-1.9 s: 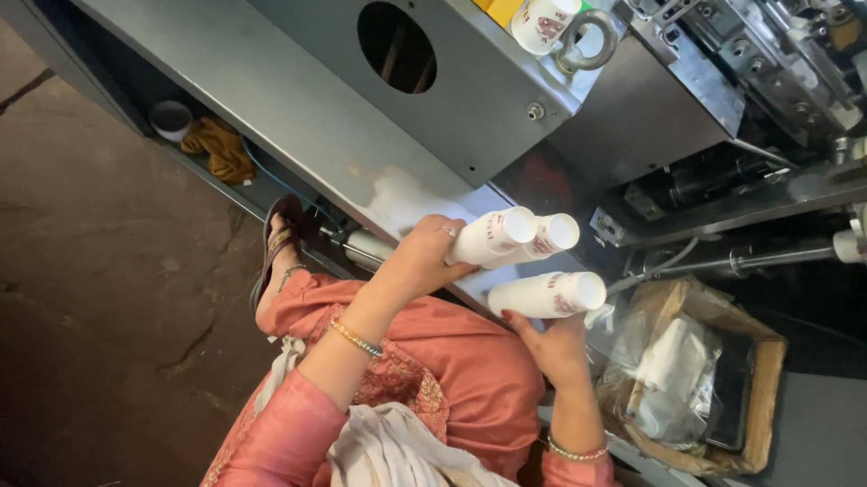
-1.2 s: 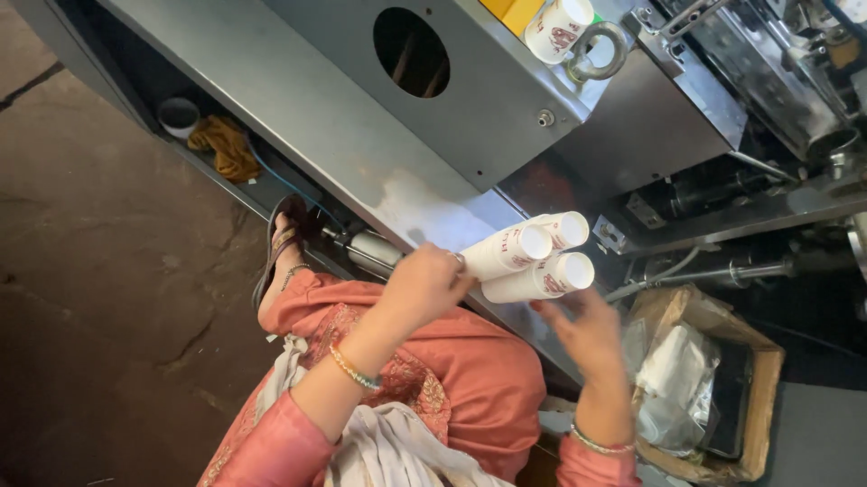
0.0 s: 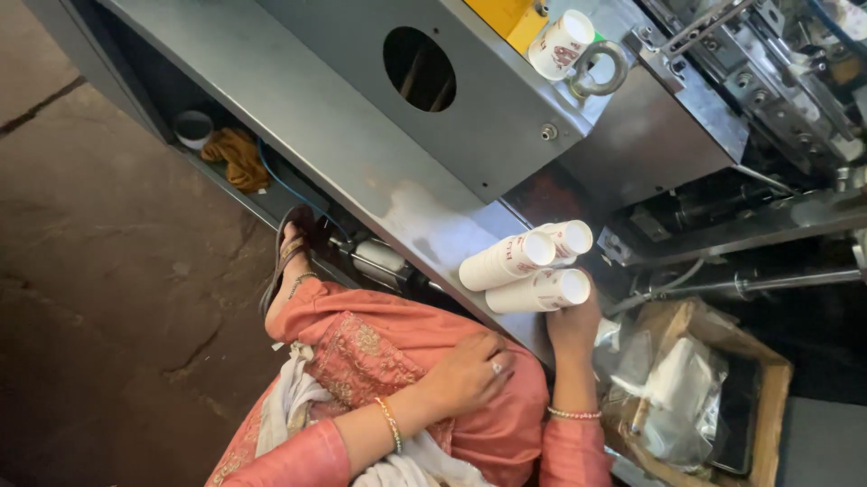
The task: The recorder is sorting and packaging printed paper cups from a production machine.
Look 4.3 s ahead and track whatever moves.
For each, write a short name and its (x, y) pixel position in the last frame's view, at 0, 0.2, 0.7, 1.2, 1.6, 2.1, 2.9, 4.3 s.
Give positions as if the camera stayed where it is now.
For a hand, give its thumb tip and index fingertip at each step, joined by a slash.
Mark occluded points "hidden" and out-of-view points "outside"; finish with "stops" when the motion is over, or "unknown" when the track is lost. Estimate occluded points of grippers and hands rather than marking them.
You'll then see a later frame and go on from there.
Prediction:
left hand: (509, 373)/(507, 361) (483, 369)/(494, 352) (432, 355)/(438, 326) (395, 342)/(390, 314) (394, 345)/(386, 315) (382, 342)/(384, 316) (397, 370)/(394, 325) (381, 354)/(386, 317)
right hand: (553, 288)/(569, 266) (544, 295)/(557, 272) (545, 300)/(556, 281) (549, 288)/(562, 271) (548, 284)/(563, 267) (549, 284)/(564, 269) (554, 290)/(568, 277) (556, 292)/(572, 277)

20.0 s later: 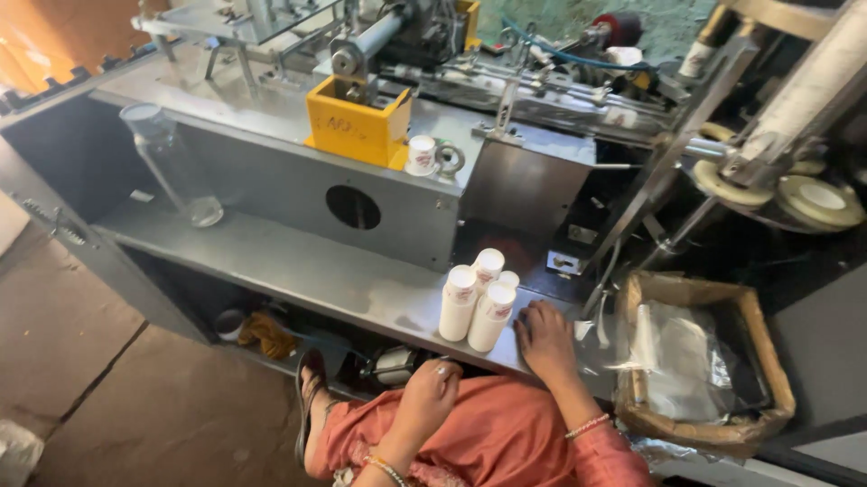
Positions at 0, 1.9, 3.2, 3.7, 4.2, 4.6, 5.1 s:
stack of printed paper cups: hidden hidden (492, 319) (499, 312) (493, 316) (482, 302) (482, 302)
stack of printed paper cups: hidden hidden (515, 276) (520, 276) (530, 266) (546, 326) (546, 318)
left hand: (454, 376)/(455, 371) (522, 340)/(527, 338) (481, 351)/(474, 359) (497, 333)/(491, 352) (498, 334)/(493, 360) (457, 277)/(455, 275) (484, 289)/(474, 293)

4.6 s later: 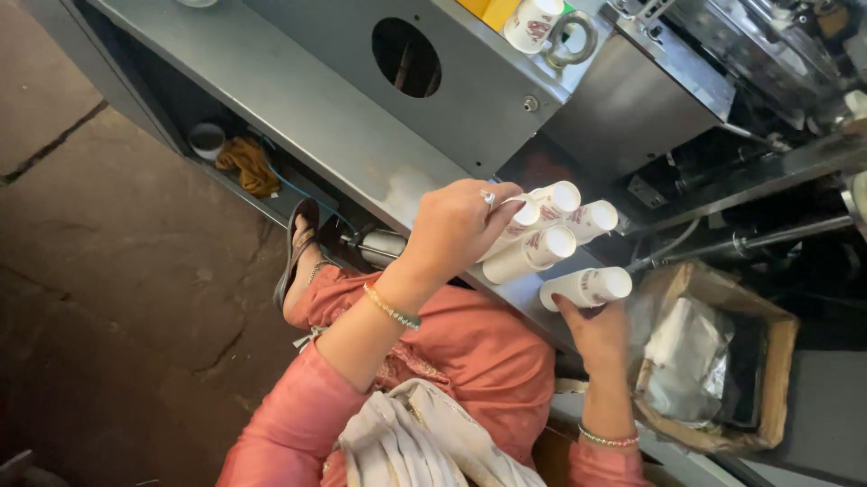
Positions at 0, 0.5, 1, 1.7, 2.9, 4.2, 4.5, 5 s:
stack of printed paper cups: (528, 254) (528, 254) (538, 257) (547, 310) (560, 325) (574, 330) (586, 333) (590, 339)
left hand: (517, 207)/(514, 201) (540, 229)/(526, 231) (514, 244)/(502, 245) (533, 333)/(505, 312) (527, 348)/(518, 295) (527, 356)/(523, 302) (527, 358)/(526, 302) (536, 358)/(528, 304)
right hand: (559, 299)/(588, 280) (595, 309)/(622, 294) (511, 279)/(531, 253) (552, 319)/(556, 286) (564, 337)/(573, 297) (580, 345)/(583, 295) (596, 349)/(603, 297) (568, 353)/(586, 308)

